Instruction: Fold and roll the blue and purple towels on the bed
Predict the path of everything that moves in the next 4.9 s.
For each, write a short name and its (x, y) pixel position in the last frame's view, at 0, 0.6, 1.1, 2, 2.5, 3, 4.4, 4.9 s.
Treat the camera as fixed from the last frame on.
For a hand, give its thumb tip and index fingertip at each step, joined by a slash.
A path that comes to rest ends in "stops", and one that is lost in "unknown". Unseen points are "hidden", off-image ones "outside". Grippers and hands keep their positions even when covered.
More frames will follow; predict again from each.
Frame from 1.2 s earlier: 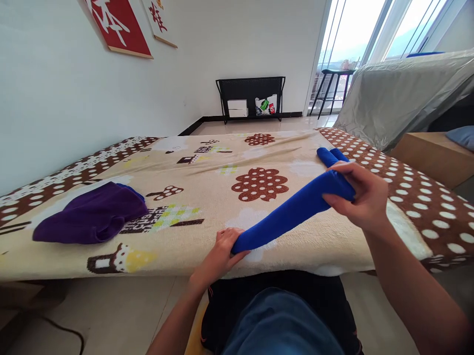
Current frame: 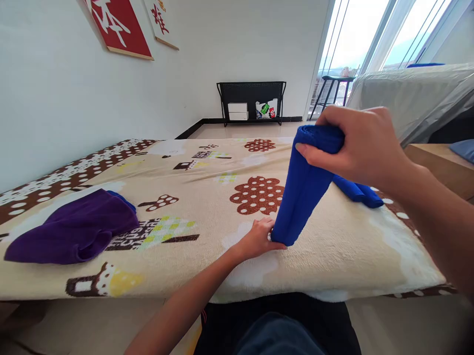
rolled blue towel: (306, 185) (334, 157) (345, 172) (350, 175) stops
purple towel: (73, 230) (73, 230) (73, 230) (109, 231) (123, 231) hidden (308, 231) (309, 232)
crumpled blue towel: (124, 202) (124, 202) (124, 202) (124, 202) (124, 202) (124, 202) (177, 220) (149, 214)
right hand: (298, 147)/(319, 142) (344, 102)/(358, 103) (356, 175)/(363, 171) unknown

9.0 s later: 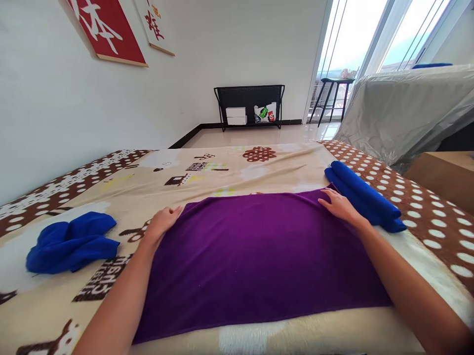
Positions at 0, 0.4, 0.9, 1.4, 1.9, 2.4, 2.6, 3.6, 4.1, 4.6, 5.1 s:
purple towel: (261, 254) (262, 258) (252, 250) (258, 251) (258, 251) (261, 251) (261, 251) (260, 253) (260, 253) (258, 251) (257, 249)
left hand: (182, 207)/(176, 216) (190, 200)/(186, 202) (178, 192)/(174, 194) (213, 195)/(213, 188) (248, 204)/(249, 197) (233, 196)/(233, 196) (233, 196)/(233, 196) (187, 206)/(184, 201) (154, 287)/(152, 262) (111, 300)/(117, 297) (101, 311)/(110, 316)
right hand: (319, 199)/(320, 193) (317, 195)/(319, 190) (316, 193)/(315, 188) (297, 194)/(297, 187) (278, 200)/(272, 196) (288, 191)/(287, 191) (288, 190)/(287, 191) (323, 197)/(323, 191) (390, 291)/(386, 265) (401, 279)/(403, 287) (404, 281)/(410, 289)

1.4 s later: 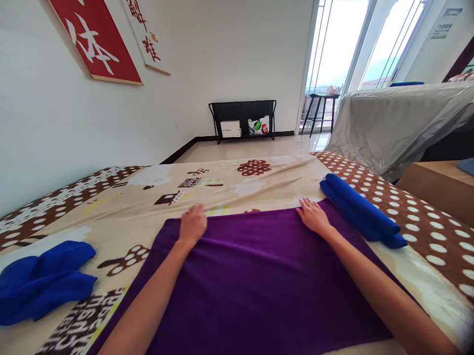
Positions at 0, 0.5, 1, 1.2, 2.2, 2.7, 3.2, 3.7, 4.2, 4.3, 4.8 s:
left hand: (207, 215)/(207, 207) (244, 223)/(245, 214) (228, 214)/(228, 214) (228, 214)/(228, 214) (178, 229)/(175, 222) (136, 331)/(135, 299) outside/(90, 349) outside (198, 317)/(198, 282) (242, 289)/(246, 257) (265, 278)/(265, 257)
right hand: (295, 210)/(293, 202) (275, 217)/(269, 212) (284, 207)/(284, 206) (285, 206)/(284, 206) (320, 212)/(320, 205) (401, 319)/(393, 288) (411, 304)/(414, 312) (414, 306)/(421, 314) (305, 291)/(294, 267) (273, 285)/(264, 261) (269, 279)/(265, 258)

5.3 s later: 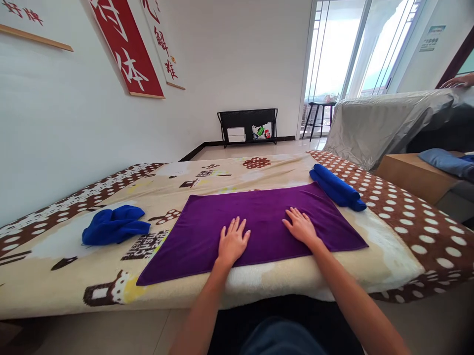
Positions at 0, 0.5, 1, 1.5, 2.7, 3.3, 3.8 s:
left hand: (248, 232)/(245, 221) (170, 261)/(169, 246) (242, 209)/(241, 201) (246, 203)/(243, 196) (201, 202)/(192, 199) (201, 202)/(193, 198) (197, 202)/(189, 200)
right hand: (285, 221)/(286, 211) (334, 227)/(336, 217) (284, 206)/(284, 200) (262, 203)/(261, 196) (306, 187)/(307, 185) (308, 186)/(308, 183) (310, 189)/(313, 185)

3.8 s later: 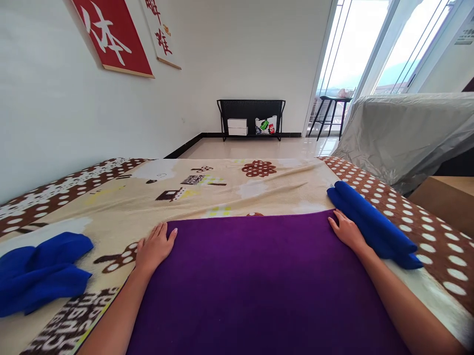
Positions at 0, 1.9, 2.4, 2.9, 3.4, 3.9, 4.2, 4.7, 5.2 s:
purple towel: (257, 284) (258, 286) (255, 286) (302, 325) (274, 257) (262, 257) (265, 261) (272, 235) (270, 233)
left hand: (174, 231)/(165, 224) (264, 216)/(262, 217) (263, 212)/(262, 214) (231, 170)/(224, 180) (134, 133)/(121, 140) (114, 140)/(99, 142) (117, 143)/(112, 135) (126, 143)/(125, 135) (136, 143)/(135, 138)

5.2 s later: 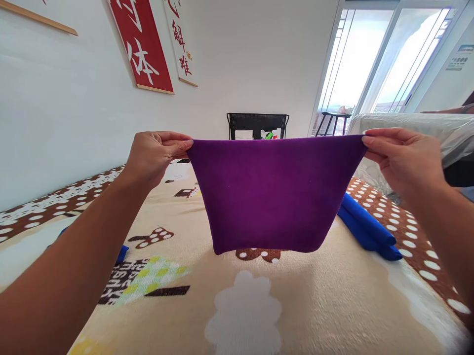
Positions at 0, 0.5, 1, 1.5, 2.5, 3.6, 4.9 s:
purple towel: (273, 193) (273, 192) (271, 193) (267, 185) (268, 176) (276, 288) (276, 288)
left hand: (196, 144)/(192, 141) (196, 142)/(193, 139) (197, 147)/(194, 141) (182, 136)/(182, 133) (191, 156)/(187, 155) (234, 321)/(240, 314) (268, 305)/(271, 281)
right hand: (362, 140)/(369, 133) (366, 138)/(370, 133) (358, 145)/(359, 136) (364, 141)/(367, 139) unknown

